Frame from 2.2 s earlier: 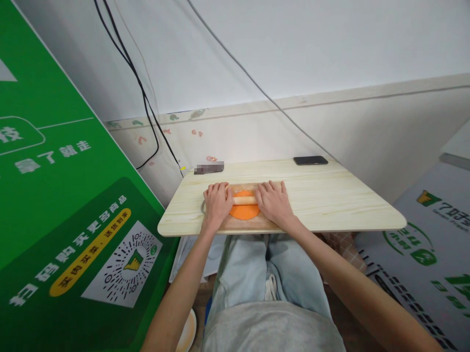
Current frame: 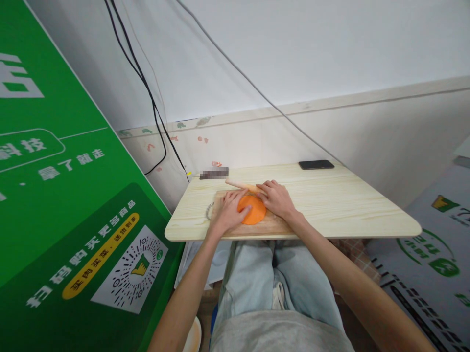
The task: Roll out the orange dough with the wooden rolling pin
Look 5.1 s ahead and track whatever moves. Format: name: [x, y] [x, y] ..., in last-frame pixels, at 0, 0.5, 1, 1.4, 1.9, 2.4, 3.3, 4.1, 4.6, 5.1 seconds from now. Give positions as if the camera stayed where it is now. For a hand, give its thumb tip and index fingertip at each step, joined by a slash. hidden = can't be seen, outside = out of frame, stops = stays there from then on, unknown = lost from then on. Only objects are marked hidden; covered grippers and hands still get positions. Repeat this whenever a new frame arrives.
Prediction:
wooden rolling pin: [248, 189] [249, 188] [244, 193] [245, 198] [247, 194] stops
orange dough: [251, 209] [251, 209] [241, 208] stops
left hand: [247, 205]/[248, 190] [256, 212]/[246, 189] [234, 192]/[222, 184] [234, 194]/[234, 190] [238, 187]/[238, 180] [238, 184]/[239, 179] [238, 184]/[241, 185] stops
right hand: [258, 192]/[256, 186] [259, 191]/[256, 186] [254, 196]/[251, 190] [252, 196]/[250, 196] [253, 187]/[251, 183] [256, 185]/[256, 183] [255, 188]/[257, 189] [250, 193]/[255, 183] [250, 195]/[257, 187] [248, 193]/[249, 189]

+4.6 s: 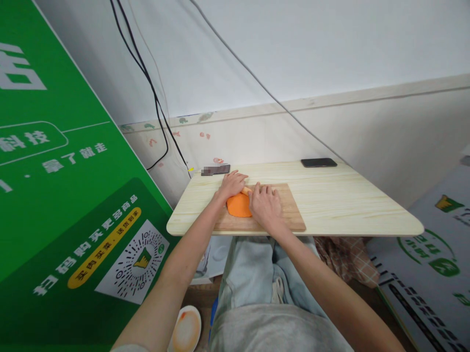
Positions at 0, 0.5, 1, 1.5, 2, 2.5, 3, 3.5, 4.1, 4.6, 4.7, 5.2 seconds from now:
wooden rolling pin: [248, 191] [248, 190] [248, 191] [248, 191] [247, 189] [248, 188] [247, 189] [247, 192] [246, 191] [247, 189] [249, 189] [262, 189]
left hand: [242, 181]/[247, 179] [242, 180]/[245, 181] [242, 182]/[241, 186] [242, 180]/[244, 181] [235, 170]/[240, 175] [236, 170]/[240, 173] [236, 170]/[240, 173] [233, 170]/[238, 173] [232, 169]/[238, 173] [229, 167]/[234, 170] stops
right hand: [252, 191]/[259, 184] [250, 190]/[250, 186] [250, 189]/[248, 185] [250, 190]/[253, 187] [250, 191]/[253, 191] [253, 183]/[257, 188] [251, 189]/[251, 189] [249, 194]/[249, 188] [250, 194]/[250, 189] [252, 192]/[249, 186] [255, 192]/[251, 185] [269, 192]/[262, 186]

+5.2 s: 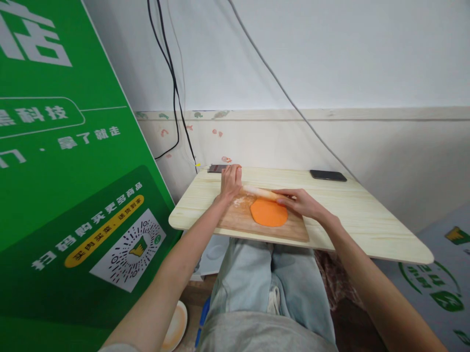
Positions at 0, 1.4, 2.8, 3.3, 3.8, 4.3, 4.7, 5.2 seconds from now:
wooden rolling pin: [269, 195] [265, 199] [269, 199] [270, 201] [281, 199] [290, 206] [288, 210] [293, 216]
right hand: [276, 199]/[269, 192] [275, 200]/[268, 194] [290, 208]/[273, 197] [291, 211]/[274, 198] [300, 214]/[290, 195] [312, 214]/[303, 198] [309, 223]/[300, 208] [314, 228]/[305, 214]

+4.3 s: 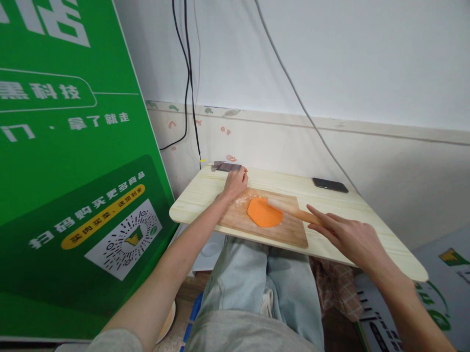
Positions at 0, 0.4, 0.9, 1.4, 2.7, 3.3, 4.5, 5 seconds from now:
wooden rolling pin: [292, 211] [290, 215] [295, 221] [287, 224] [290, 236] [288, 236] [265, 210] [264, 208]
left hand: [243, 173]/[247, 172] [243, 174]/[248, 173] [244, 175]/[248, 173] [244, 175]/[248, 173] [243, 175]/[247, 173] [243, 175]/[247, 173] [252, 190]/[250, 192] [248, 194]/[251, 190]
right hand: [314, 221]/[306, 204] [311, 230]/[303, 214] [316, 235]/[308, 220] [305, 235]/[298, 222] [307, 267]/[302, 245] [303, 262]/[301, 243] [281, 207]/[275, 208] [281, 201]/[278, 192]

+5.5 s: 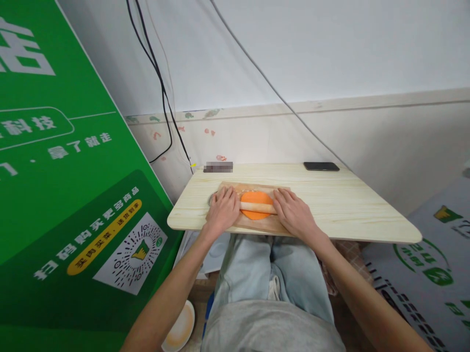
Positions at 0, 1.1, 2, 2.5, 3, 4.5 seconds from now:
wooden rolling pin: [258, 207] [258, 202] [259, 204] [259, 216] [258, 199] [256, 217]
left hand: [236, 199]/[238, 192] [239, 191]/[239, 180] [251, 192]/[253, 182] [246, 210]/[250, 199] [249, 186]/[249, 177] [242, 212]/[242, 194]
right hand: [275, 200]/[272, 191] [272, 191]/[269, 178] [274, 196]/[271, 186] [273, 217]/[271, 200] [269, 188]/[269, 182] [271, 216]/[268, 201]

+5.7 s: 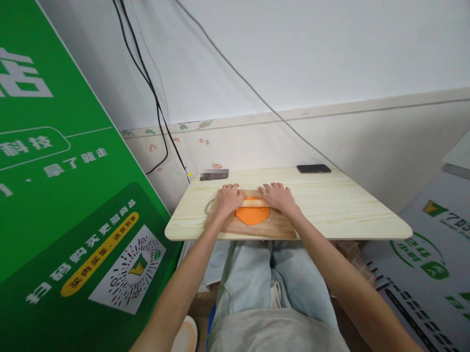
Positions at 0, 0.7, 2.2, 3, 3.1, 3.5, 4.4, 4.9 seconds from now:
wooden rolling pin: [253, 203] [253, 214] [252, 205] [252, 195] stops
left hand: [238, 191]/[239, 187] [239, 208]/[239, 200] [243, 194]/[244, 188] [242, 179]/[242, 182] [242, 180]/[243, 182] [243, 184]/[243, 186] [242, 179]/[242, 182] [239, 181]/[240, 184]
right hand: [261, 188]/[263, 189] [266, 207]/[266, 199] [260, 193]/[262, 190] [262, 179]/[263, 180] stops

